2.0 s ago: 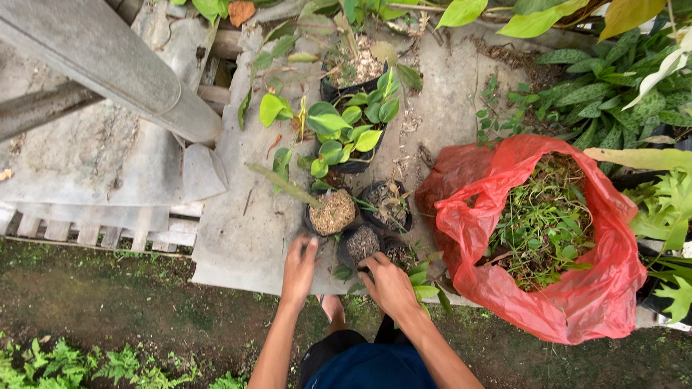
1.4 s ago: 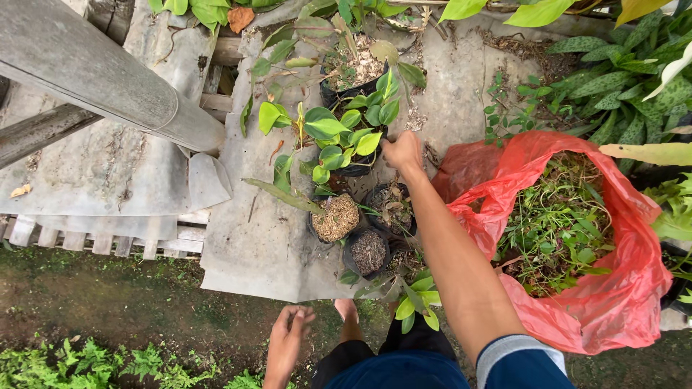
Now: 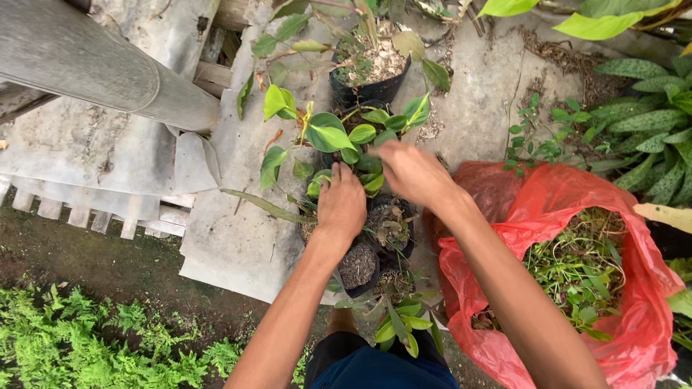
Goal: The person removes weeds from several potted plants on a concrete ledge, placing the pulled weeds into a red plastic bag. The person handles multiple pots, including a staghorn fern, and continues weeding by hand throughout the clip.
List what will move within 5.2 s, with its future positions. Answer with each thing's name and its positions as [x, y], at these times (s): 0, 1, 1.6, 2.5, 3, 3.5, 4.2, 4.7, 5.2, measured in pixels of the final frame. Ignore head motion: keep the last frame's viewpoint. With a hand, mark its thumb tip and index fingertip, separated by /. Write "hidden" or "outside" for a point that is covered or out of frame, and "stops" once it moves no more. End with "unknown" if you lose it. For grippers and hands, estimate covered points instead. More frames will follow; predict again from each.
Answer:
left hand: [353, 199]/[348, 175] [315, 160]/[297, 130] [336, 191]/[328, 152] [357, 206]/[363, 174] [360, 217]/[356, 181] [351, 206]/[347, 173] [320, 173]/[320, 143] [347, 208]/[361, 205] [320, 169]/[326, 162]
right hand: [389, 167]/[372, 150] [368, 152]/[359, 143] [364, 100]/[366, 93] [388, 175]/[383, 170] [362, 146]/[359, 122] [372, 131]/[373, 126] [595, 248]/[592, 233] [433, 230]/[423, 217] [364, 184]/[358, 178]

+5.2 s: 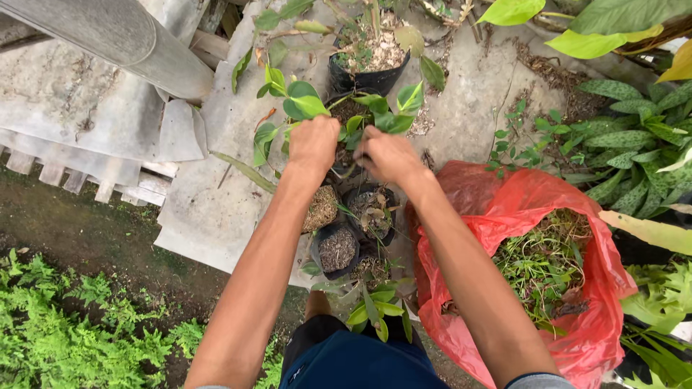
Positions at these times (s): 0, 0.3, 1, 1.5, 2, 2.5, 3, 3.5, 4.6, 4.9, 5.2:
red plastic bag of weeds: [527, 270] [527, 270] [527, 270] [527, 270] [527, 270] [527, 270] [527, 270] [527, 270] [526, 295] [494, 274] [475, 274]
left hand: [322, 142]/[328, 136] [348, 133]/[341, 126] [312, 139]/[320, 130] [350, 171]/[360, 147] [363, 216]/[361, 190] [359, 300]/[356, 284] [331, 313]/[330, 295] [356, 341]/[354, 319] [505, 307]/[465, 294] [439, 307]/[428, 289] [410, 308]/[396, 295]
right hand: [364, 162]/[358, 155] [358, 135]/[357, 128] [367, 165]/[365, 162] [393, 149]/[383, 137] [401, 128]/[396, 124] [394, 130]/[393, 133] [400, 158]/[403, 150] [579, 350]/[594, 324] [614, 203]/[600, 207] [512, 157]/[517, 153] [504, 145]/[512, 149]

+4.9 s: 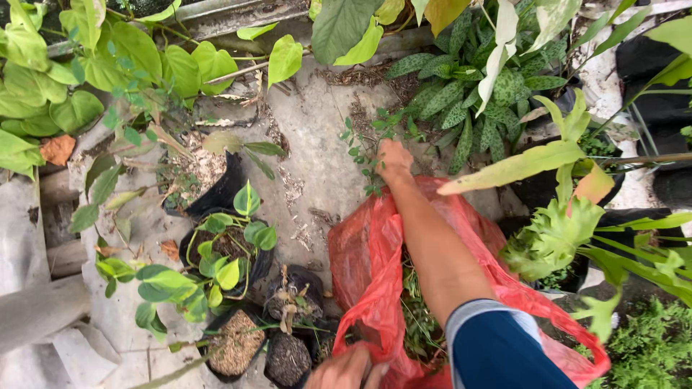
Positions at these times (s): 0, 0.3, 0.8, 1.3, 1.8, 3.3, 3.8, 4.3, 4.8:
red plastic bag of weeds: [416, 292] [414, 292] [435, 307] [435, 307] [457, 333] [415, 313] stops
tall weed sprig with oval leaves: [373, 146] [374, 142] [427, 141] [615, 345] [400, 319] [444, 314] stops
left hand: [382, 368]/[367, 353] [375, 373]/[357, 368] [382, 376]/[364, 372] [414, 386]/[411, 358] [375, 376]/[375, 345] outside outside [608, 343]/[597, 322] [541, 306]/[542, 275]
right hand: [382, 160]/[384, 154] [369, 156]/[378, 154] [392, 125]/[395, 130] [520, 299]/[515, 290] [393, 324]/[396, 316] outside [614, 319]/[593, 296] [606, 242]/[606, 199] [559, 258]/[540, 247]

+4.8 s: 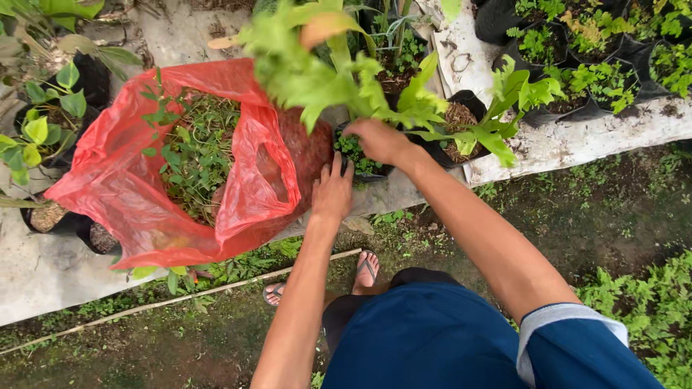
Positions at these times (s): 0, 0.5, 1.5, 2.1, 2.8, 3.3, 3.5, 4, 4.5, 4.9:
clump of small green weeds: [357, 153] [357, 153] [357, 153] [357, 153] [357, 153] [357, 153] [357, 153] [368, 158] [380, 163] [379, 167]
left hand: [343, 189]/[348, 159] [344, 190]/[345, 165] [348, 199]/[345, 179] [343, 209]/[344, 188] [352, 203]/[352, 183] [365, 199]/[373, 174] [365, 191]/[369, 178] [365, 191]/[370, 182] [363, 188]/[368, 179] [370, 185]/[374, 180]
right hand: [364, 142]/[343, 129] [359, 123]/[359, 120] [359, 160]/[357, 142] [374, 145]/[367, 139] [385, 161]/[373, 159] [399, 145]/[394, 135] [397, 147]/[386, 137] [384, 153]/[373, 150] [397, 167]/[387, 158] [395, 160]/[385, 152]

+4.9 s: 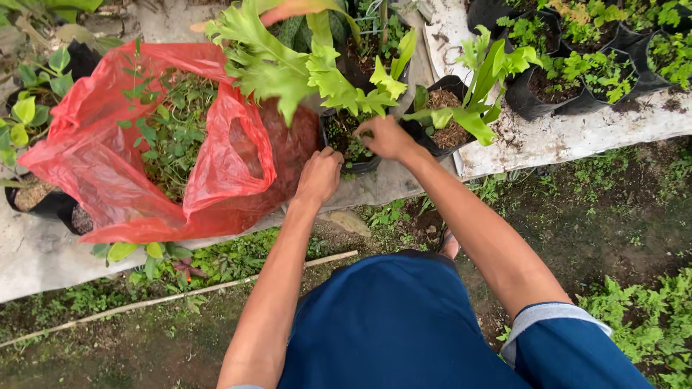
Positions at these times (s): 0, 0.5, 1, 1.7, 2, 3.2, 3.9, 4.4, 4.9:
clump of small green weeds: [353, 149] [352, 160] [353, 157] [344, 182] [344, 180] [325, 161] [114, 105] [154, 106] hidden
left hand: [338, 164]/[342, 160] [339, 166]/[341, 160] [332, 152]/[339, 144] [354, 187]/[344, 182] [355, 178]/[352, 180] [329, 155]/[328, 151] [130, 121]/[126, 118] [300, 142]/[294, 134] [333, 138]/[337, 122]
right hand: [366, 141]/[356, 132] [366, 146]/[350, 145] [366, 160]/[352, 143] [378, 156]/[373, 147] [394, 155]/[388, 145] [362, 150]/[359, 138] [273, 160]/[254, 137] [335, 83]/[339, 57] [355, 85]/[360, 54]

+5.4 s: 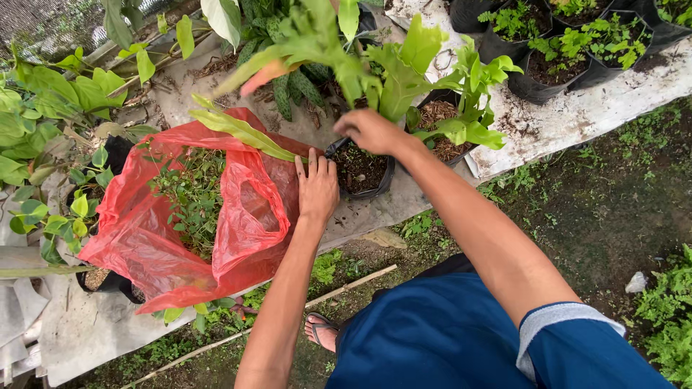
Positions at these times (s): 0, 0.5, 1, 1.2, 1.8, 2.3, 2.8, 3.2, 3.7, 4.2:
staghorn fern in black pot: [361, 169] [361, 169] [361, 169] [361, 169] [361, 169] [361, 169] [361, 169] [357, 166] [356, 167] [341, 173]
left hand: [329, 180]/[327, 165] [332, 182]/[329, 161] [352, 183]/[365, 161] [350, 180]/[357, 151] [348, 188]/[350, 163] [343, 187]/[350, 155] [336, 203]/[335, 198] [335, 174]/[338, 164] [338, 172]/[344, 161] [327, 179]/[326, 174]
right hand: [349, 135]/[337, 129] [361, 162]/[353, 157] [384, 170]/[377, 164] [381, 171]/[371, 164] [363, 150]/[359, 142] [366, 152]/[362, 150] [358, 171]/[353, 166] [385, 153]/[380, 148] [377, 157]/[369, 147] [355, 181]/[348, 179]

